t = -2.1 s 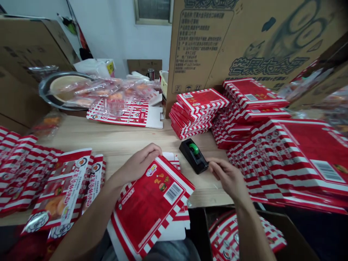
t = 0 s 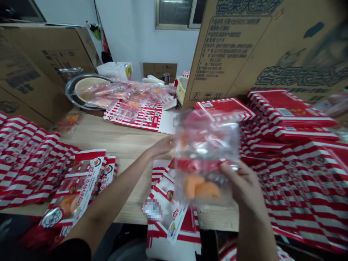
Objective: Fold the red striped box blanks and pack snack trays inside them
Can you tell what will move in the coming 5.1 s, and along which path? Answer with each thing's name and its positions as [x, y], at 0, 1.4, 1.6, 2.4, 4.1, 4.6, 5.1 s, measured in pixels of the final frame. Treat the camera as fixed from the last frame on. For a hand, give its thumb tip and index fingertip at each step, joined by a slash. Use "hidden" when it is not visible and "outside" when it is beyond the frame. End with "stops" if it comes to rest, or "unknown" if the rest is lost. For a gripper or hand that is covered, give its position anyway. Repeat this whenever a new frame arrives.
red striped window box: hidden [172, 231] [174, 232] [163, 228] [124, 196] stops
red striped window box: [182, 236] [182, 236] [182, 236] [182, 236] [176, 204] [177, 226] [179, 216]
clear wrapped snack tray: [207, 159] [208, 171] [205, 166] hidden hidden hidden hidden
right hand: [216, 165]/[215, 165] [209, 184]/[202, 173] [222, 154]/[224, 144] [189, 199]/[178, 187] [195, 193]/[193, 188] [192, 217]/[183, 197] [196, 204]/[205, 184]

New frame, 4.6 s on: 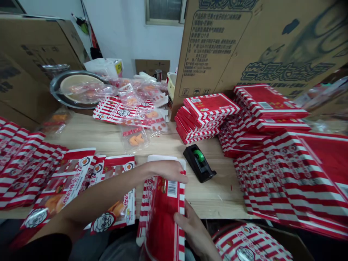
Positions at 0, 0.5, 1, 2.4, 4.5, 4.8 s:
red striped window box: [165, 216] [167, 207] [170, 220] [173, 225] [162, 197] [162, 197]
clear wrapped snack tray: [144, 136] [144, 136] [144, 136] [144, 136] [145, 135] [146, 121]
left hand: [186, 179]/[177, 180] [161, 184]/[155, 162] [159, 186]/[164, 181] [156, 189]/[162, 183] [132, 130]/[132, 130] [135, 134]/[137, 131]
right hand: [177, 206]/[171, 189] [183, 194]/[193, 176] [198, 183]/[198, 171] [196, 215]/[193, 204] [171, 227]/[156, 215] [189, 186]/[185, 171]

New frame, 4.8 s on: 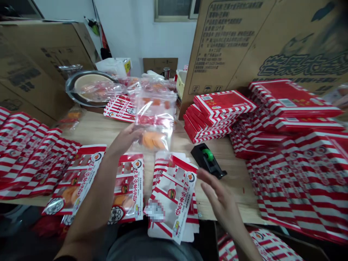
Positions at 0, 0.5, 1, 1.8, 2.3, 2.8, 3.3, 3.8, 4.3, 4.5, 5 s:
red striped window box: [171, 196] [172, 198] [178, 217] [184, 226] [178, 225] [115, 182] stops
red striped window box: [162, 163] [162, 163] [162, 163] [162, 163] [162, 163] [162, 163] [173, 209] [176, 220] [178, 212] [176, 212] [182, 218]
clear wrapped snack tray: [155, 120] [261, 152] [218, 158] [210, 162] hidden hidden hidden hidden hidden hidden hidden
left hand: [145, 132]/[146, 128] [180, 157]/[178, 154] [179, 164]/[176, 169] [177, 174]/[174, 180] [174, 172]/[170, 179] [117, 140]/[116, 135] [189, 168]/[181, 172] [198, 188]/[184, 190] [181, 172]/[172, 147] [174, 183]/[155, 155] [170, 180]/[164, 166]
right hand: [200, 186]/[196, 170] [222, 163]/[221, 162] [211, 168]/[210, 168] [227, 151]/[233, 139] [203, 199]/[193, 196] [184, 188]/[188, 177] [189, 193]/[194, 182] [190, 212]/[174, 201] [184, 203]/[182, 192] [187, 201]/[182, 192] [203, 194]/[215, 178]

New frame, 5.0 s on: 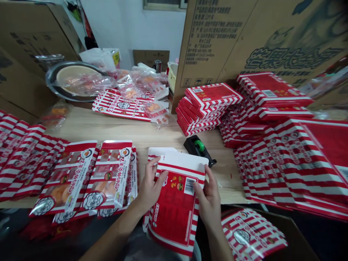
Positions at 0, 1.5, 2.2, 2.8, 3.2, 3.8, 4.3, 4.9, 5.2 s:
red striped window box: [175, 203] [181, 210] [184, 215] [182, 196] [199, 201] [206, 224] [178, 174] [176, 177] [172, 187]
clear wrapped snack tray: [156, 111] [156, 111] [156, 111] [156, 111] [156, 111] [156, 111] [156, 111] [151, 112] [209, 141]
left hand: [164, 170]/[158, 157] [165, 184]/[170, 171] [160, 186]/[165, 175] [163, 148]/[166, 148] [189, 156]/[192, 159] [205, 180]/[213, 186] [160, 115]/[161, 115] [153, 118]/[155, 118] [181, 169]/[186, 167]
right hand: [195, 181]/[206, 166] [189, 176]/[192, 174] [201, 206]/[202, 201] [215, 158]/[212, 161] [216, 166]/[213, 170] [216, 205]/[192, 190] [174, 208]/[165, 202] [179, 180]/[177, 163] [221, 160]/[227, 150]

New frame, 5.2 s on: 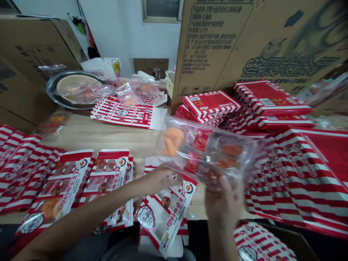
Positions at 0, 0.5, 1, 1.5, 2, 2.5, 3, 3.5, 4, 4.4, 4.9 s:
red striped window box: [166, 207] [164, 213] [173, 220] [169, 229] [170, 238] [170, 239] [172, 237] [167, 196] [162, 237] [164, 245] [164, 249]
clear wrapped snack tray: [207, 152] [218, 207] [287, 181] [222, 170] [207, 164] [190, 172] hidden hidden hidden hidden hidden
left hand: [178, 183]/[183, 180] [175, 170]/[174, 169] [178, 170]/[180, 167] [165, 170]/[164, 170] [166, 175]/[163, 186] [162, 177]/[159, 188] [160, 166]/[153, 178] [156, 204]/[140, 179] [149, 186]/[158, 201] [156, 193]/[160, 194] [157, 197]/[160, 196]
right hand: [219, 175]/[225, 163] [210, 213]/[212, 202] [273, 187]/[274, 176] [224, 179]/[219, 170] [214, 178]/[206, 167] [211, 162]/[202, 158] [207, 238]/[192, 214] [169, 202]/[164, 197] [184, 197]/[176, 204] [186, 204]/[186, 206] [182, 205]/[182, 205]

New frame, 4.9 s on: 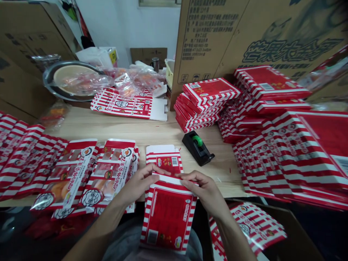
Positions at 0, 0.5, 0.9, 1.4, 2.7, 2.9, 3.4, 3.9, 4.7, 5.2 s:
red striped window box: [108, 174] [108, 174] [108, 174] [108, 174] [108, 174] [108, 174] [108, 178] [107, 172] [145, 193] [119, 186]
red striped window box: [169, 215] [171, 216] [173, 211] [170, 201] [144, 143] [141, 137] [207, 92] [217, 78] stops
left hand: [160, 176]/[163, 175] [162, 189]/[169, 184] [160, 175]/[159, 175] [169, 152]/[169, 156] unknown
right hand: [184, 181]/[184, 182] [184, 193]/[182, 189] [211, 152]/[210, 154] [216, 156]/[214, 162] [155, 163]/[152, 149] [157, 149]/[155, 136] [232, 94]/[223, 87] [215, 98]/[222, 98] [159, 161]/[161, 151] [127, 175]/[139, 157]

